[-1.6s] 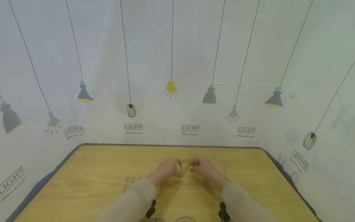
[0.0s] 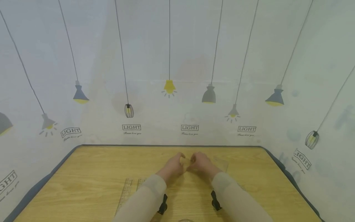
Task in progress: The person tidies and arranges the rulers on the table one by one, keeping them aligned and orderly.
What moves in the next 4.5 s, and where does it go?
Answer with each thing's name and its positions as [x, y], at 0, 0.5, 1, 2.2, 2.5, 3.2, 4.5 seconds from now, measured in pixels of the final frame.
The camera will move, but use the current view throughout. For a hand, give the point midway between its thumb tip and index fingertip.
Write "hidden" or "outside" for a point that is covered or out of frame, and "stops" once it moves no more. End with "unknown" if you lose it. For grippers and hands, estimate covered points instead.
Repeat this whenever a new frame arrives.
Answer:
orange-tinted triangle ruler: [185, 163] [188, 165] [192, 171] [215, 200] [219, 210] outside [221, 220]
left hand: [184, 160] [185, 162] [190, 167] [212, 195] [215, 204] [217, 211] [214, 182]
right hand: [189, 163] [191, 164] [196, 169] [219, 197] [223, 205] [226, 214] [226, 184]

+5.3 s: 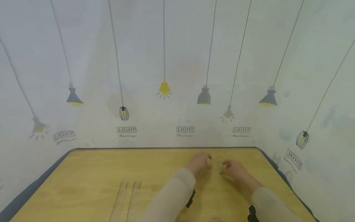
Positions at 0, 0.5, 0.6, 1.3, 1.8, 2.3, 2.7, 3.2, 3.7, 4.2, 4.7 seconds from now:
clear triangle ruler: [217, 165] [218, 164] [218, 164] [218, 165] [216, 165] [216, 166] [220, 170] [228, 180] [238, 194] [247, 206] [253, 218]
left hand: [210, 160] [211, 161] [211, 162] [212, 162] [210, 163] [208, 165] [211, 168] [217, 180] [225, 192] [232, 202] [237, 213]
right hand: [220, 165] [220, 165] [220, 165] [220, 167] [219, 165] [219, 165] [222, 167] [228, 176] [236, 186] [244, 195] [250, 206]

